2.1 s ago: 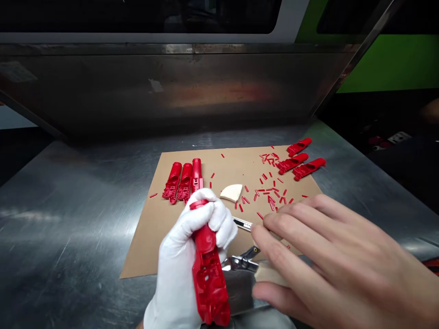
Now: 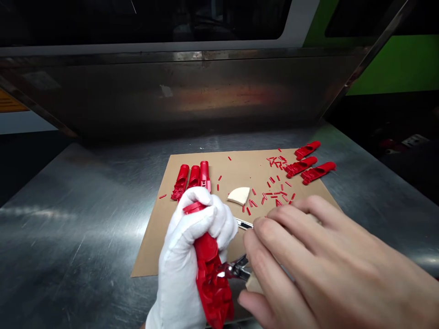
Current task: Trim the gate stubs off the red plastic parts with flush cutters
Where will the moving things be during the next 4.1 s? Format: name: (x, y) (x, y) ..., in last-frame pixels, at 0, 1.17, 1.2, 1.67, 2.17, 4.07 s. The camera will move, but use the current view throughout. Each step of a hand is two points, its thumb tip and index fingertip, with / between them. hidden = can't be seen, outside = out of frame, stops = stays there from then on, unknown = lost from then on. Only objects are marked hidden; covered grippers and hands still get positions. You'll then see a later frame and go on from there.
flush cutters with cream handles: (247, 274) (267, 235) (269, 232) (323, 177) (329, 158) (294, 183)
red plastic part: (209, 267) (216, 261) (217, 258) (235, 184) (220, 172) (212, 176)
red plastic part: (300, 166) (300, 166) (300, 166) (300, 166) (300, 166) (200, 216)
left hand: (215, 209)/(207, 215) (221, 201)/(212, 209) (222, 200)/(213, 208) (249, 157)/(241, 156) (231, 157)/(230, 157) (229, 171)/(240, 188)
right hand: (257, 267)/(267, 269) (264, 238)/(281, 241) (268, 232)/(283, 236) (319, 183)/(327, 180) (325, 162)/(331, 160) (281, 192)/(272, 187)

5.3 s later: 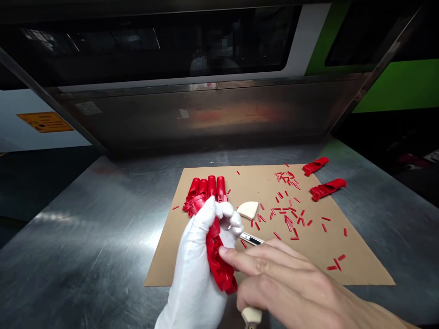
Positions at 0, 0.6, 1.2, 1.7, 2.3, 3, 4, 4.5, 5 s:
flush cutters with cream handles: (252, 316) (256, 258) (250, 263) (250, 262) (275, 238) (285, 230) (286, 224) (298, 230) (282, 238)
red plastic part: (215, 249) (211, 260) (223, 259) (224, 259) (236, 238) (244, 231) (232, 233) (234, 237) (235, 247)
left hand: (214, 205)/(221, 212) (213, 211)/(221, 231) (225, 212)/(234, 225) (229, 206)/(240, 224) (254, 195)/(261, 205) (275, 192)/(286, 202) (259, 194)/(259, 206) (256, 192)/(262, 207) (267, 199)/(284, 209)
right hand: (244, 328)/(237, 311) (256, 260)/(259, 235) (257, 270)/(254, 251) (262, 263)/(262, 250) (277, 240)/(290, 236) (298, 228)/(297, 226) (280, 228)/(302, 224) (295, 231)/(300, 222) (296, 236)/(286, 230)

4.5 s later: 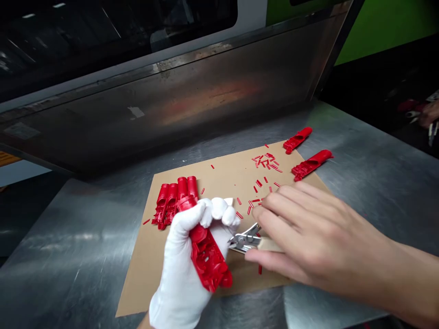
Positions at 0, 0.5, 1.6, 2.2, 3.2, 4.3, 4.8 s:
flush cutters with cream handles: (257, 241) (232, 261) (221, 270) (209, 282) (208, 298) (214, 293) (251, 238)
red plastic part: (204, 248) (200, 265) (177, 284) (165, 294) (164, 307) (172, 299) (186, 271)
left hand: (201, 203)/(203, 226) (206, 216)/(214, 235) (190, 222)/(192, 246) (184, 232)/(183, 254) (188, 239)/(188, 269) (190, 236)/(194, 261) (197, 217)/(196, 241)
right hand: (251, 246)/(263, 228) (248, 257)/(240, 246) (215, 282)/(229, 255) (218, 288)/(218, 270) (226, 301)/(227, 292) (216, 301)/(228, 279) (241, 244)/(272, 244)

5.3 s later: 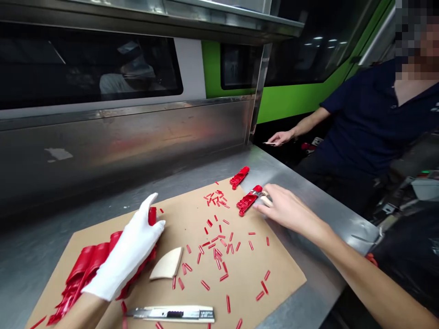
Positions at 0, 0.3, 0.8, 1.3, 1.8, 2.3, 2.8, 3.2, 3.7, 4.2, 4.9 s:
flush cutters with cream handles: (263, 197) (250, 191) (200, 243) (159, 304) (164, 303) outside outside outside outside outside outside
red plastic part: (117, 316) (127, 287) (137, 256) stops
red plastic part: (249, 200) (247, 206) (177, 284) (138, 315) outside outside outside outside outside outside outside
right hand: (257, 201)/(267, 200) (246, 196)/(254, 193) (192, 255)/(210, 251) (136, 322)/(167, 285) outside/(167, 295) outside outside outside outside outside (165, 326)/(155, 314)

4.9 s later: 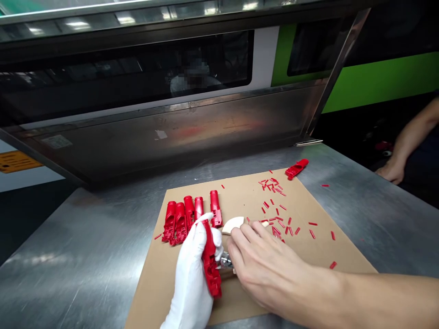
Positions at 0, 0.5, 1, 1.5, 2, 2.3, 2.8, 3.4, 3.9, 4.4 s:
flush cutters with cream handles: (228, 261) (280, 193) (227, 273) (215, 284) (220, 280) (231, 271) (228, 272) (226, 279) (230, 288) (258, 284)
red plastic part: (211, 260) (177, 277) (190, 278) (188, 283) (193, 278) (208, 266) (204, 267) (203, 273) (207, 287) (184, 290)
left hand: (204, 224)/(211, 231) (175, 229)/(173, 249) (178, 227)/(193, 240) (182, 229)/(194, 250) (190, 231)/(197, 247) (204, 225)/(213, 229) (197, 227)/(209, 238) (198, 230)/(206, 256) (202, 234)/(212, 267) (184, 236)/(186, 260)
right hand: (245, 259)/(235, 249) (287, 189)/(265, 190) (230, 278)/(232, 249) (218, 284)/(219, 252) (221, 285)/(227, 258) (231, 274)/(239, 251) (226, 277)/(238, 255) (223, 289)/(244, 277) (228, 298)/(237, 271) (247, 287)/(249, 277)

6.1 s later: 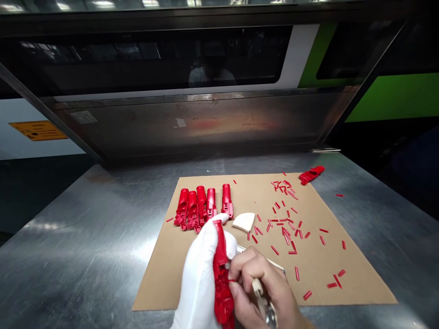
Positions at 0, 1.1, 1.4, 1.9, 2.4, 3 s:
flush cutters with cream handles: (264, 303) (324, 163) (312, 162) (270, 248) (258, 257) (251, 274)
red plastic part: (222, 274) (245, 200) (243, 199) (240, 197) stops
red plastic part: (311, 175) (311, 175) (308, 175) (251, 256) (237, 278) (214, 267)
left hand: (215, 223)/(223, 261) (247, 188)/(247, 169) (253, 195)/(256, 181) (255, 210)/(268, 213) unknown
right hand: (239, 281)/(248, 298) (316, 169)/(321, 166) (307, 165)/(311, 162) (256, 283)/(261, 236) (239, 289)/(246, 245) (248, 291)/(261, 257)

